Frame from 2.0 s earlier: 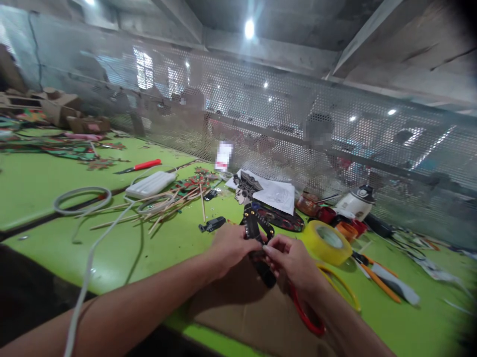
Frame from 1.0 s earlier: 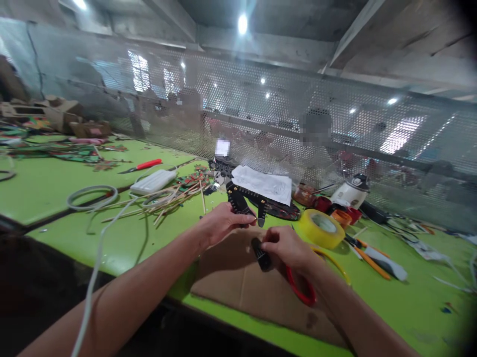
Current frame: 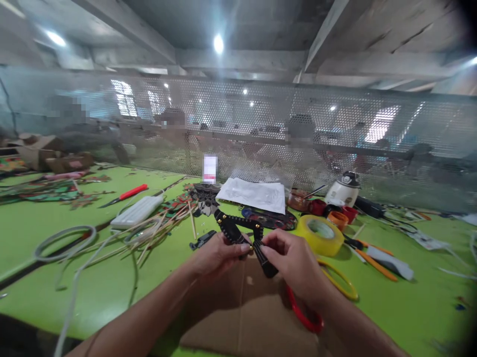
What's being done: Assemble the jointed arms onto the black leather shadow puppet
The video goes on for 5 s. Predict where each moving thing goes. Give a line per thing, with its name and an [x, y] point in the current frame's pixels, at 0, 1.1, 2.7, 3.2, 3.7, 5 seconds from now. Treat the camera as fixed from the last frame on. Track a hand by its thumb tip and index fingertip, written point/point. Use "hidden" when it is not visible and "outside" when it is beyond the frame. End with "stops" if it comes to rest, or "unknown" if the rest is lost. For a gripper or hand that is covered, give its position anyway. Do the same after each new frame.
black leather puppet limb piece: [265, 261] [264, 257] [258, 262] [262, 270] stops
left hand: [251, 250]/[250, 247] [253, 251]/[250, 244] [255, 243]/[249, 244] [256, 250]/[253, 252] [255, 247]/[255, 247] [255, 249]/[247, 259]
right hand: [262, 246]/[260, 248] [260, 246]/[256, 249] [255, 249]/[252, 252] [252, 255]/[255, 259] [254, 251]/[256, 253] [251, 253]/[258, 255]

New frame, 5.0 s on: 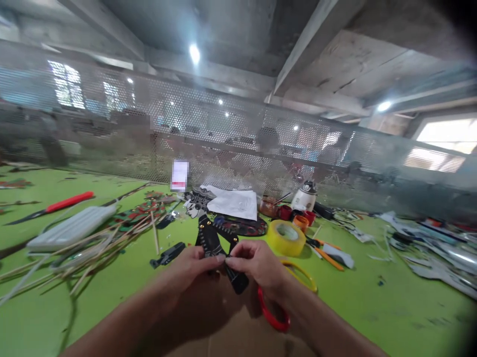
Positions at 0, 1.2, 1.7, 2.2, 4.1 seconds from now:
black leather puppet limb piece: [236, 277] [231, 278] [224, 279] [226, 274] [231, 283]
left hand: [227, 258]/[218, 270] [228, 258]/[218, 267] [223, 261]/[213, 272] [225, 260]/[214, 269] [232, 266]/[226, 263]
right hand: [223, 263]/[230, 264] [223, 258]/[227, 267] [222, 265]/[221, 269] [226, 262]/[228, 270] [225, 274]/[226, 277]

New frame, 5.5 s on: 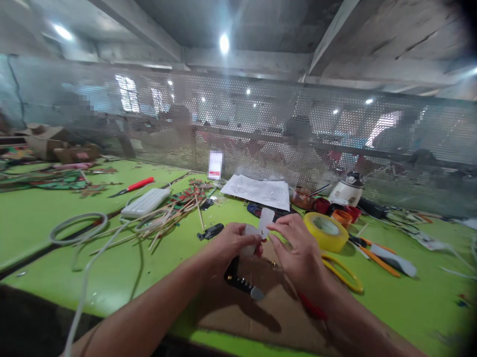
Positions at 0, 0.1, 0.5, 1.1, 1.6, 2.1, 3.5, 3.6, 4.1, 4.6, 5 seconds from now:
black leather shadow puppet: [237, 263] [237, 263] [234, 261] [234, 263] [233, 266] [232, 260] [255, 228] [261, 214] [252, 215] [242, 167] [222, 166]
black leather puppet limb piece: [266, 220] [265, 222] [265, 225] [265, 226] [266, 225] [260, 223] [276, 254] [278, 245] [268, 259] [257, 196] [236, 194]
left hand: [264, 238]/[262, 247] [264, 239]/[262, 248] [264, 240]/[258, 253] [261, 242]/[258, 254] [260, 240]/[257, 253] [260, 232]/[254, 248] [246, 234]/[260, 212] [232, 215]/[236, 210] [258, 232]/[254, 238] [248, 182]/[244, 187] [228, 178]/[226, 182]
right hand: [274, 234]/[266, 229] [271, 237]/[260, 231] [268, 240]/[258, 241] [267, 248]/[256, 247] [265, 250]/[256, 252] [264, 253]/[252, 245] [268, 237]/[268, 226] [271, 229]/[272, 219] [259, 244]/[258, 234] [264, 238]/[261, 243] [249, 227]/[244, 231]

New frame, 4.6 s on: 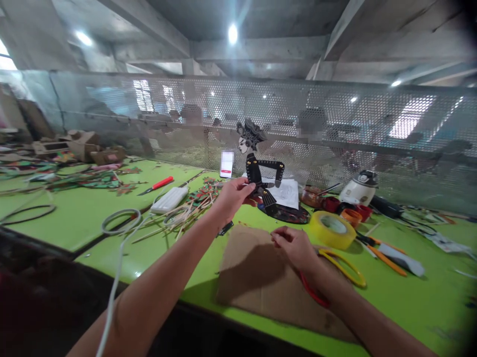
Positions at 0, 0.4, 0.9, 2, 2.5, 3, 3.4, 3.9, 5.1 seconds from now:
black leather shadow puppet: [253, 171] [235, 169] [214, 162] [209, 166] [211, 167] [198, 163] [198, 162] [194, 163] [203, 163]
black leather puppet limb piece: [267, 197] [248, 195] [236, 182] [235, 180] [235, 181] [226, 175] [227, 175] [225, 173] [231, 179]
left hand: [259, 184]/[256, 189] [241, 180]/[239, 183] [223, 173]/[223, 174] [220, 175]/[219, 175] [221, 177]/[221, 176] [212, 172]/[211, 171] [211, 172]/[210, 171] [209, 171]/[206, 171] [216, 174]/[215, 172]
right hand: [273, 234]/[270, 238] [260, 223]/[255, 227] [253, 210]/[251, 214] [244, 202]/[245, 196] unknown

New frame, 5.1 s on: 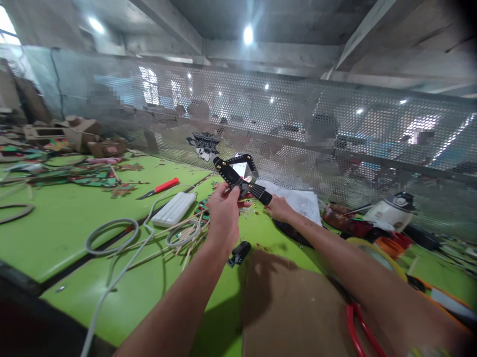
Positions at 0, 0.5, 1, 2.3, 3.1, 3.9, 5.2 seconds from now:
black leather shadow puppet: [227, 172] [234, 174] [239, 177] [245, 185] [239, 185] [269, 198] [305, 234]
black leather puppet limb piece: [261, 194] [263, 199] [265, 204] [264, 211] [260, 209] [288, 229] [321, 270]
left hand: [242, 187]/[241, 184] [248, 191]/[246, 188] [250, 194]/[249, 193] [252, 198]/[250, 197] [246, 197]/[243, 197] [273, 216]/[274, 215] [314, 264]/[316, 258]

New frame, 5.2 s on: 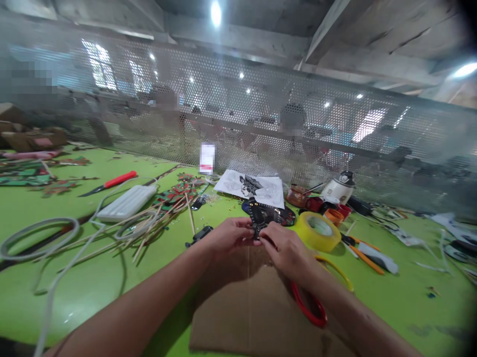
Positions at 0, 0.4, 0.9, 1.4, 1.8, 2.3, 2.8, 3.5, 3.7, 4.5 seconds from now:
black leather shadow puppet: [256, 212] [257, 214] [255, 215] [253, 216] [255, 215] [256, 215] [278, 203] [278, 206] [277, 207] [303, 193]
black leather puppet limb piece: [268, 241] [269, 243] [270, 240] [271, 238] [272, 236] [276, 253] [287, 244] [290, 248] [289, 249] [305, 232]
left hand: [261, 236]/[264, 231] [263, 238]/[264, 233] [263, 239]/[260, 237] [259, 240]/[259, 237] [259, 239]/[258, 238] [259, 239]/[256, 236] [227, 199]/[230, 199] [189, 203]/[192, 204] [191, 205]/[193, 206] [216, 224]/[220, 225]
right hand: [263, 240]/[260, 244] [262, 240]/[261, 246] [263, 241]/[263, 248] [260, 242]/[258, 247] [260, 239]/[270, 233] [260, 241]/[261, 241] [269, 229]/[272, 232] [272, 230]/[274, 231] [270, 230]/[274, 232] [292, 213]/[293, 215]

